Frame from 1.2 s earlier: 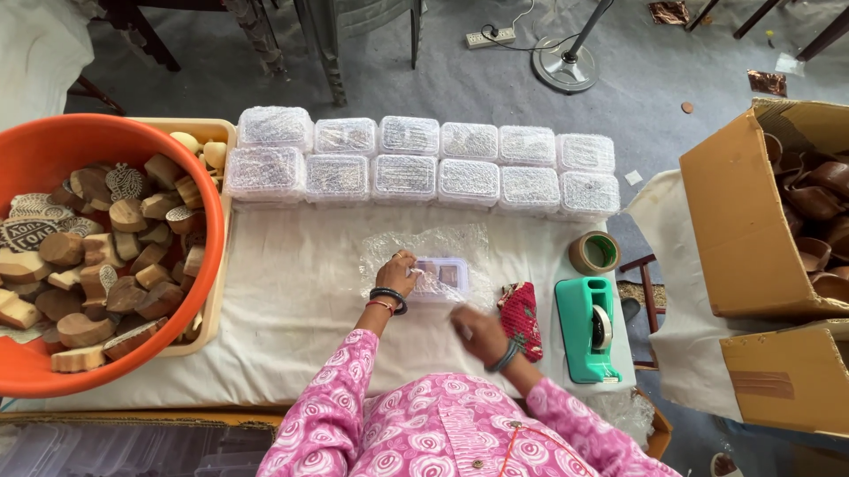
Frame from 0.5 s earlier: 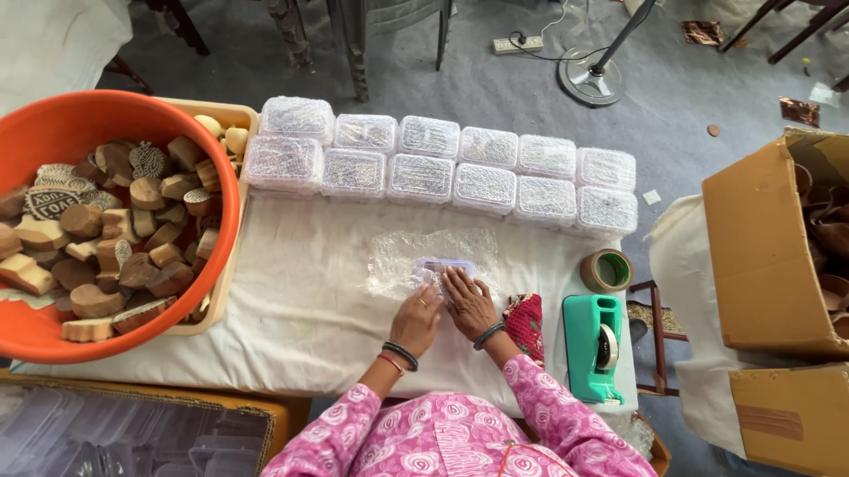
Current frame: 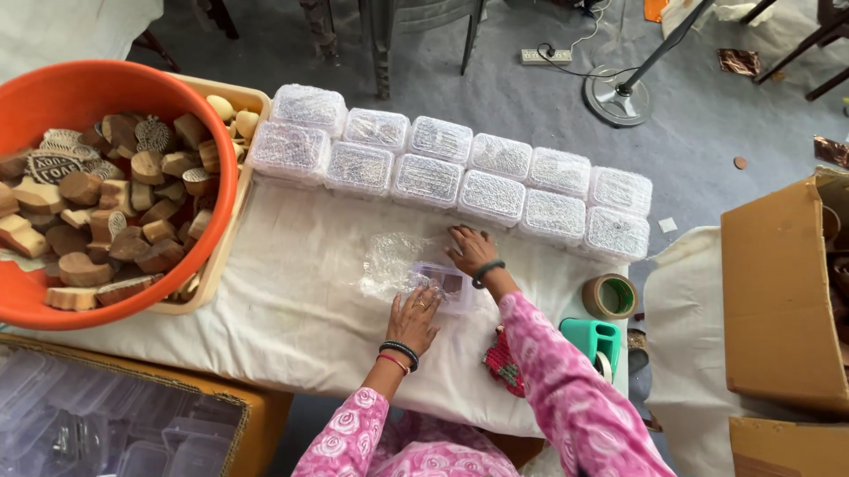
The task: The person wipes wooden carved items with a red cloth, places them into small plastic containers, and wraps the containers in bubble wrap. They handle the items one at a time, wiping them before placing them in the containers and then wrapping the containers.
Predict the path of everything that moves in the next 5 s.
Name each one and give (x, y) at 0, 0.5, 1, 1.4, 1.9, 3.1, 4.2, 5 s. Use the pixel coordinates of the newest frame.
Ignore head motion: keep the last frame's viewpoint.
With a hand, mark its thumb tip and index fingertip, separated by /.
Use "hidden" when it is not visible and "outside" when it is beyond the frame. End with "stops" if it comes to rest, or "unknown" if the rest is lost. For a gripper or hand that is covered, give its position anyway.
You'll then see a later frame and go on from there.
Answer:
left hand: (438, 329)/(439, 296) (431, 320)/(438, 290) (419, 282)/(441, 255) (428, 289)/(433, 278) (447, 298)/(437, 276) (448, 305)/(438, 281) (444, 305)/(438, 285) (420, 318)/(425, 302)
right hand: (448, 247)/(450, 226) (449, 283)/(441, 275) (453, 315)/(444, 285) (457, 292)/(455, 284) (489, 260)/(491, 255) (461, 294)/(465, 298) (457, 339)/(447, 325) (443, 278)/(456, 270)

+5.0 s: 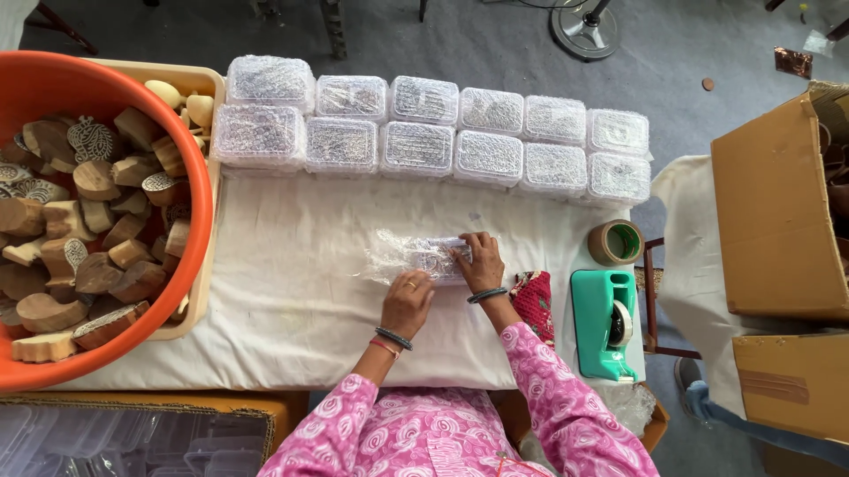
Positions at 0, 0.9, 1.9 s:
left hand: (432, 294)/(435, 277) (446, 279)/(434, 255) (444, 280)/(442, 254)
right hand: (450, 249)/(461, 238) (449, 250)/(457, 235) (449, 274)/(458, 245)

